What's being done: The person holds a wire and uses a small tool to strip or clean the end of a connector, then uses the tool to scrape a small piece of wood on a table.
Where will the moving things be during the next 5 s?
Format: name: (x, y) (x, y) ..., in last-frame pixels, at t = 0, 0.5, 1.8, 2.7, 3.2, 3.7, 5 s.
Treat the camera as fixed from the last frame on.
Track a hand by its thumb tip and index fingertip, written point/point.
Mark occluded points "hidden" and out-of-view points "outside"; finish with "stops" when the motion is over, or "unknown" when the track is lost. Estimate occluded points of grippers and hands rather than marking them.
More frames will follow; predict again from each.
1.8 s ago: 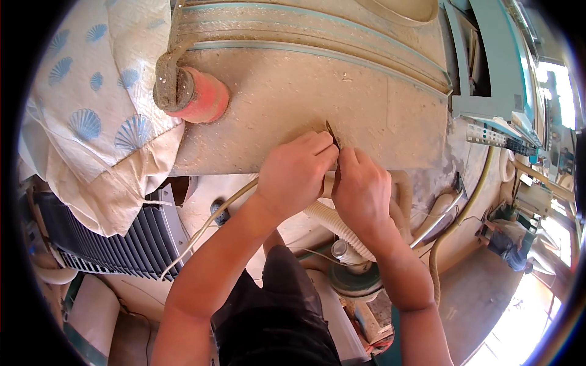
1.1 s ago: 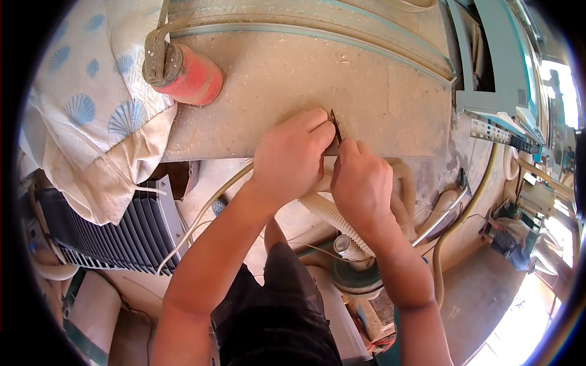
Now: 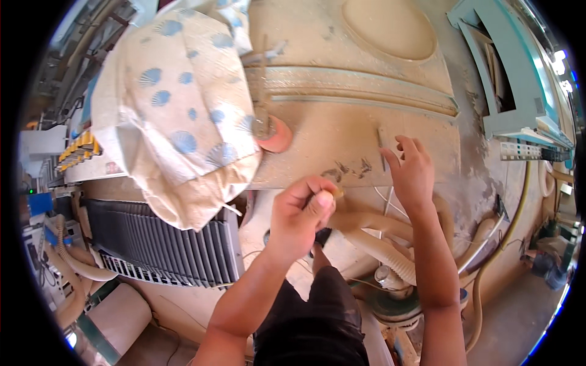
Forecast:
thin tan air tube: (337, 194) (248, 297) outside outside outside outside outside
left hand: (326, 195)/(331, 190) (224, 299)/(252, 295) (321, 349)/(331, 344) outside outside/(332, 362) outside/(331, 365) outside
right hand: (387, 154)/(396, 148) (247, 305)/(237, 285) outside/(379, 364) outside outside outside outside

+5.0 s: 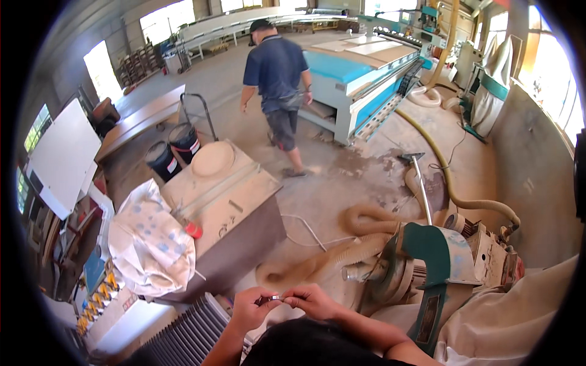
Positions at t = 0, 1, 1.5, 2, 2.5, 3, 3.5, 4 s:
thin tan air tube: (282, 298) (278, 284) (280, 297) (285, 292) (289, 299) (286, 304) (284, 307) (285, 314)
small metal connector fitting: (271, 298) (268, 288) (267, 297) (269, 291) (274, 301) (273, 305) (271, 308) (277, 315)
left hand: (280, 304)/(275, 296) (277, 289)/(276, 279) (276, 302)/(276, 293) (279, 296)/(277, 286) (284, 305)/(281, 295) (283, 308)/(281, 300) (281, 311)/(276, 302) (283, 317)/(277, 308)
right hand: (286, 301)/(283, 300) (285, 288)/(287, 283) (288, 300)/(287, 294) (293, 296)/(289, 290) (295, 303)/(294, 298) (302, 308)/(289, 299) (293, 309)/(284, 301) (289, 316)/(285, 313)

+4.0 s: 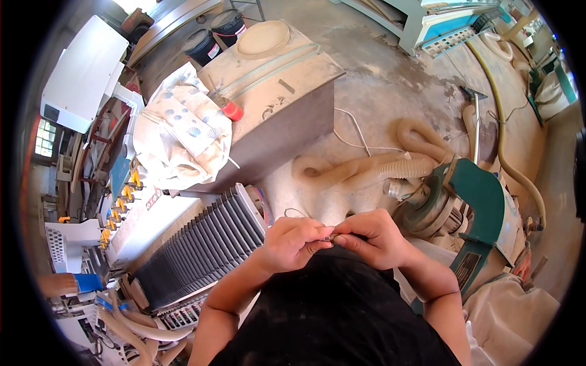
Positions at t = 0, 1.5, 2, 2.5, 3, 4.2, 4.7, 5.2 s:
thin tan air tube: (335, 238) (343, 240) (331, 229) (310, 247) (254, 233) hidden (361, 145) (312, 157)
small metal connector fitting: (326, 239) (325, 243) (294, 238) (282, 231) (246, 234) hidden (346, 148) (300, 158)
left hand: (332, 242)/(328, 230) (334, 248)/(337, 232) (309, 244)/(318, 208) (287, 245)/(286, 225) (250, 241)/(247, 228) (345, 150)/(351, 157) (347, 156)/(344, 149) (304, 166)/(298, 155)
right hand: (339, 242)/(335, 237) (339, 243)/(331, 242) (325, 237)/(324, 231) (295, 234)/(288, 223) (250, 240)/(244, 215) (381, 129)/(369, 114) (366, 147)/(364, 144) (319, 160)/(316, 155)

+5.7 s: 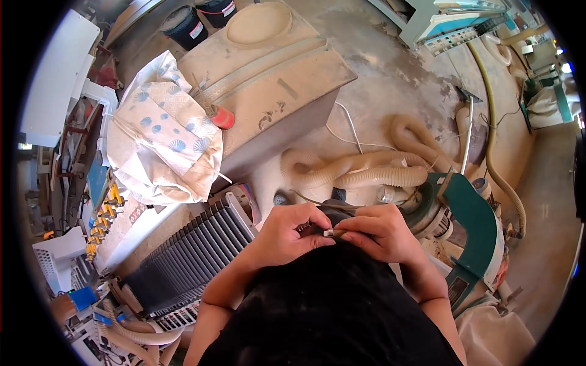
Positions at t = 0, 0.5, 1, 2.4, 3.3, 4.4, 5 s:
thin tan air tube: (339, 232) (370, 232) (439, 189) (361, 229) (278, 351) (236, 335) (229, 329)
small metal connector fitting: (326, 232) (361, 236) (392, 231) (370, 258) (270, 360) hidden (253, 353)
left hand: (332, 241)/(325, 226) (364, 240)/(366, 228) (394, 240)/(393, 227) (373, 262)/(368, 256) (277, 362)/(268, 357) (269, 361)/(260, 362) (260, 354)/(254, 353)
right hand: (346, 236)/(342, 230) (374, 238)/(370, 229) (406, 233)/(408, 223) (379, 255)/(375, 258) (281, 350)/(274, 350) (263, 360)/(267, 355) (253, 354)/(252, 349)

